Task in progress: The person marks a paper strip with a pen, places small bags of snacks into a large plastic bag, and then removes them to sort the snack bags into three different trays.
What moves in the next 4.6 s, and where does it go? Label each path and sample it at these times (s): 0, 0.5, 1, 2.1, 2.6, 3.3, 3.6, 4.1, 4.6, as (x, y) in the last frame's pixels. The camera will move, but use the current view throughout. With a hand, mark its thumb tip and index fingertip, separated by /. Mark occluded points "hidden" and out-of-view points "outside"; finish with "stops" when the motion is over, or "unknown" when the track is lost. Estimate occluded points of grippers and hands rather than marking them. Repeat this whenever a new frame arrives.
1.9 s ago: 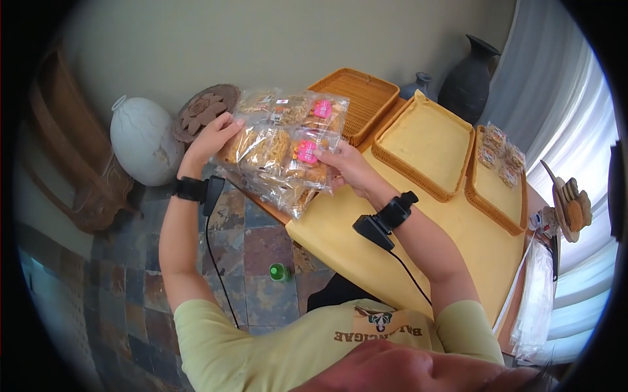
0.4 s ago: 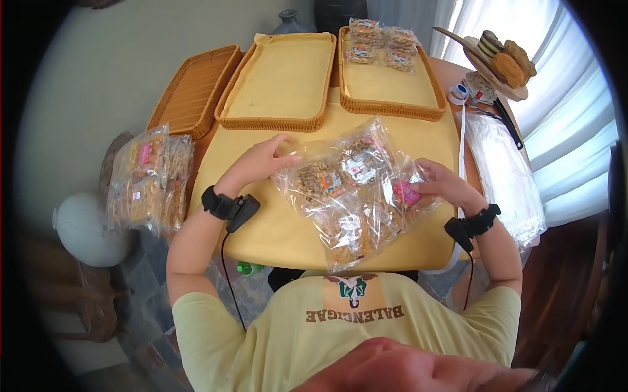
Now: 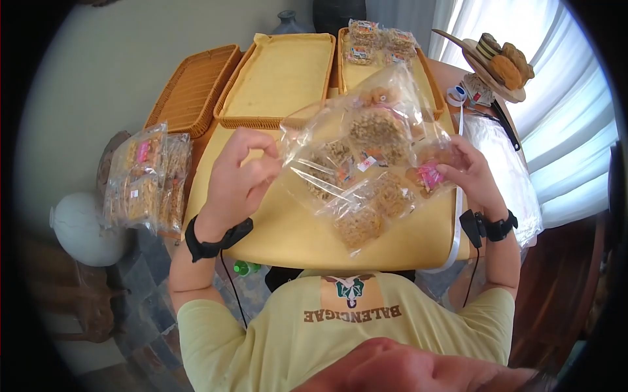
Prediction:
large clear plastic bag: (368, 162) (365, 187) (365, 190) (384, 188) (392, 181) (433, 47) (431, 39) (437, 41) (381, 45)
snack packet with pink label: (432, 173) (423, 181) (413, 170) (428, 154) (439, 147) (443, 3) outside (500, 20) (443, 18)
snack packet with pink label: hidden hidden hidden hidden hidden (407, 43) (383, 54) stops
golden snack packet: (357, 225) (377, 244) (371, 245) (423, 240) (431, 241) (467, 84) (474, 76) (497, 98) (426, 103)
golden snack packet: (391, 194) (403, 215) (399, 215) (429, 203) (437, 201) (459, 47) (467, 37) (501, 64) (436, 65)
seed snack packet with orange label: (329, 167) (336, 196) (325, 204) (366, 219) (371, 216) (416, 77) (421, 67) (371, 80) (371, 80)
seed snack packet with orange label: (378, 135) (374, 167) (363, 167) (379, 169) (380, 169) (379, 67) (361, 61) stops
left hand: (278, 163)/(278, 159) (283, 188)/(287, 180) (310, 164)/(317, 158) (327, 187)/(339, 183) (334, 152)/(355, 148) (345, 78)/(344, 72) (345, 89)/(342, 78) (332, 106)/(337, 102) (313, 154)/(321, 150)
right hand: (439, 171)/(437, 145) (433, 169)/(429, 149) (423, 197)/(415, 185) (444, 174)/(437, 163) (450, 172)/(449, 154) (463, 23)/(462, 11) (467, 12)/(465, 1) (511, 43)/(507, 37) (455, 42)/(452, 34)

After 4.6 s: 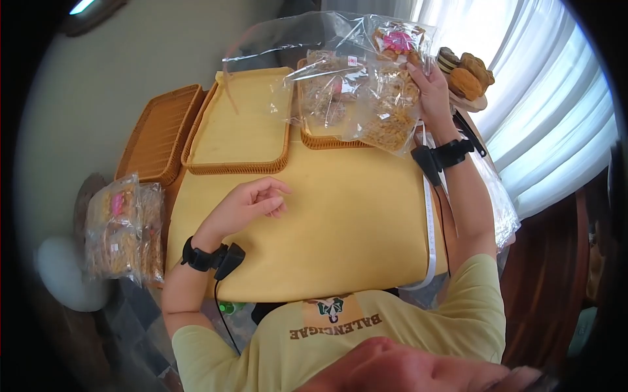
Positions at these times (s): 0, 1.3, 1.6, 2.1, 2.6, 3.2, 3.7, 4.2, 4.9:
large clear plastic bag: (339, 78) (263, 123) (263, 115) (243, 80) (312, 67) (405, 195) (398, 196) (393, 197) (393, 199)
snack packet with pink label: (399, 42) (299, 88) (296, 76) (230, 121) (225, 120) (250, 114) (249, 105) (239, 95) hidden
golden snack packet: (388, 127) (321, 132) (321, 124) (281, 92) (258, 146) stops
golden snack packet: (394, 90) hidden hidden hidden (249, 121) stops
left hand: (280, 199)/(288, 193) (272, 215)/(281, 208) (275, 218)/(285, 210) (271, 215)/(278, 207) (269, 217)/(275, 207) (239, 120)/(248, 104) (245, 113)/(252, 98) (235, 99)/(232, 89) (214, 127)/(204, 113)
right hand: (412, 65)/(409, 57) (305, 65)/(315, 80) (304, 54)/(301, 63) (244, 1)/(253, 6) outside (475, 164)/(465, 163) (464, 173)/(454, 171) stops

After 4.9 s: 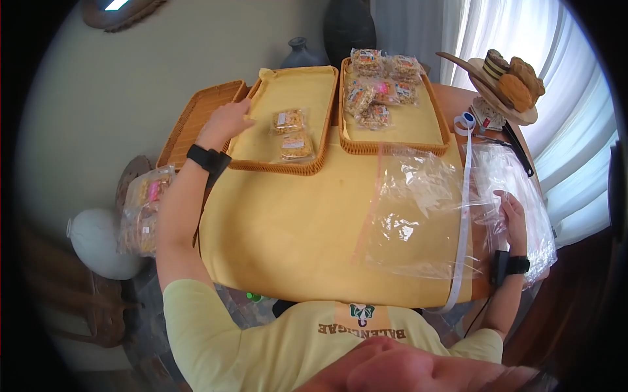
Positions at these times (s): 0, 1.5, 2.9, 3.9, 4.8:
large clear plastic bag: (430, 214) (429, 211) (478, 194) (460, 234) (432, 249)
snack packet with pink label: (386, 91) (391, 85) (209, 129) stops
left hand: (251, 126)/(243, 111) (389, 97)/(390, 88) (202, 109)/(191, 101) (401, 191)/(399, 161) (396, 159)/(399, 155)
right hand: (502, 197)/(495, 192) (499, 198)/(492, 195) (546, 200)/(540, 188) (512, 253)/(504, 241) (499, 281)/(495, 275)

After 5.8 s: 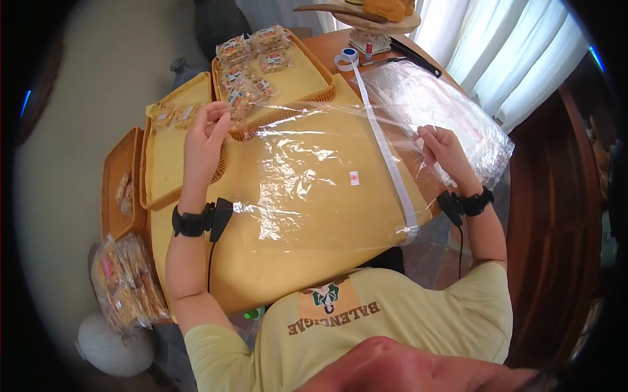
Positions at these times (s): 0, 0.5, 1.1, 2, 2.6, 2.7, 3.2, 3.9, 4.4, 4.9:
large clear plastic bag: (324, 176) (339, 188) (434, 117) (444, 113) stops
large clear plastic bag: (116, 284) (116, 284) (116, 284) (116, 284) (116, 284) (116, 284) (121, 285) (119, 289) (126, 288) (136, 256)
round seed snack packet with orange label: hidden hidden hidden hidden hidden hidden hidden (119, 324) (128, 327) (135, 306)
square golden snack packet: hidden hidden hidden hidden (127, 297) (127, 297) (135, 280) (152, 282) (155, 287) (191, 253)
seed snack packet with orange label: hidden hidden hidden hidden hidden hidden hidden (89, 293) (99, 298) (92, 262)
left hand: (228, 118)/(229, 107) (310, 276)/(340, 241) (299, 267)/(319, 219) (253, 289)/(260, 256) (108, 333)/(106, 336) (105, 332)/(107, 332) (98, 295)/(104, 295) (97, 305)/(100, 309) (100, 310)/(101, 311) (93, 291)/(95, 288)
right hand: (421, 130)/(418, 147) (427, 153)/(421, 166) (504, 136)/(496, 138) (450, 176)/(446, 146) (345, 272)/(310, 241) (270, 279)/(245, 259) (118, 281)/(123, 261) (130, 275)/(129, 262) (131, 286)/(136, 274) (167, 234)/(176, 224)

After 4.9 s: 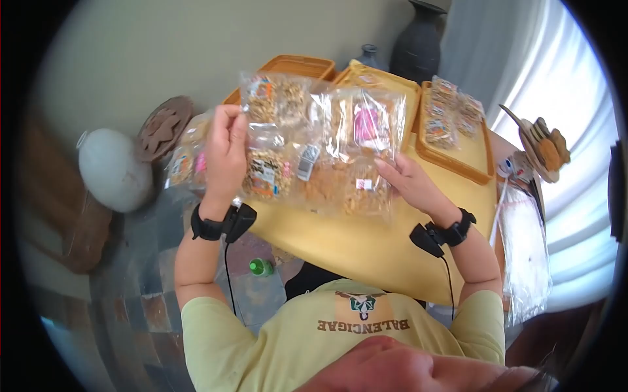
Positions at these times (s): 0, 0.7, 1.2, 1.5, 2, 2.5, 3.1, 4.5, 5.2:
large clear plastic bag: (322, 145) (438, 187) (463, 155) (460, 167) (484, 108) (482, 143) (485, 109) (511, 161) (476, 223)
round seed snack packet with orange label: (267, 172) (389, 179) (428, 144) (426, 165) (462, 79) (440, 136) (467, 77) (442, 138) (442, 138)
square golden snack packet: (366, 190) (459, 214) (485, 173) (474, 190) (510, 115) (500, 164) (508, 104) (471, 152) (471, 152)
seed snack packet with orange label: (277, 101) (384, 116) (429, 127) (448, 133) (459, 101) hidden hidden hidden hidden
left hand: (242, 116)/(244, 117) (407, 134)/(405, 137) (430, 117)/(427, 118) (444, 141)/(433, 134) (463, 61)/(459, 64) (457, 111)/(454, 117) (459, 56)/(461, 56) (466, 163)/(470, 160) (425, 256)/(452, 247)
right hand: (377, 162)/(372, 162) (480, 190)/(476, 208) (498, 159)/(490, 161) (489, 177)/(481, 175) (519, 109)/(511, 111) (513, 156)/(502, 153) (517, 101)/(510, 102) (547, 214)/(541, 200) (525, 244)/(521, 240)

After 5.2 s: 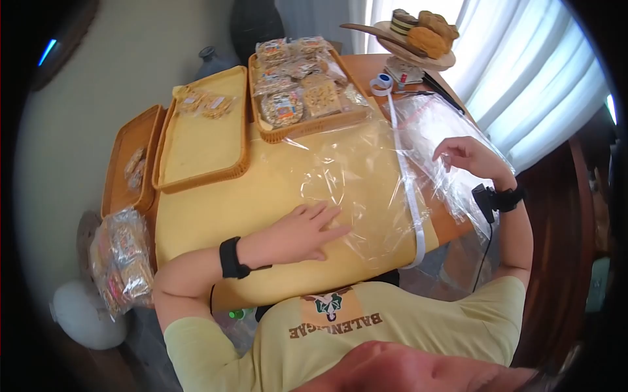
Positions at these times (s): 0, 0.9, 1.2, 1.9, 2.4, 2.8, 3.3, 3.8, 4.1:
large clear plastic bag: (363, 181) (474, 170) (468, 159) (463, 163) (465, 162) (456, 157) (449, 146) stops
seed snack packet with orange label: hidden hidden hidden hidden hidden hidden hidden (280, 82) (269, 72)
left hand: (326, 252)/(349, 226) (343, 190)/(356, 157) (361, 188)/(377, 156) (431, 187)/(456, 167) (431, 188)/(453, 174) (401, 177)/(422, 156) (270, 95)/(278, 73) (266, 93)/(272, 83) (259, 81)/(256, 71)
right hand: (448, 161)/(440, 159) (541, 139)/(539, 122) (531, 160)/(531, 151) (510, 159)/(511, 152) (508, 174)/(511, 165) (505, 184)/(510, 171) (421, 173)/(411, 151) (438, 116)/(430, 115) (416, 129)/(407, 127)

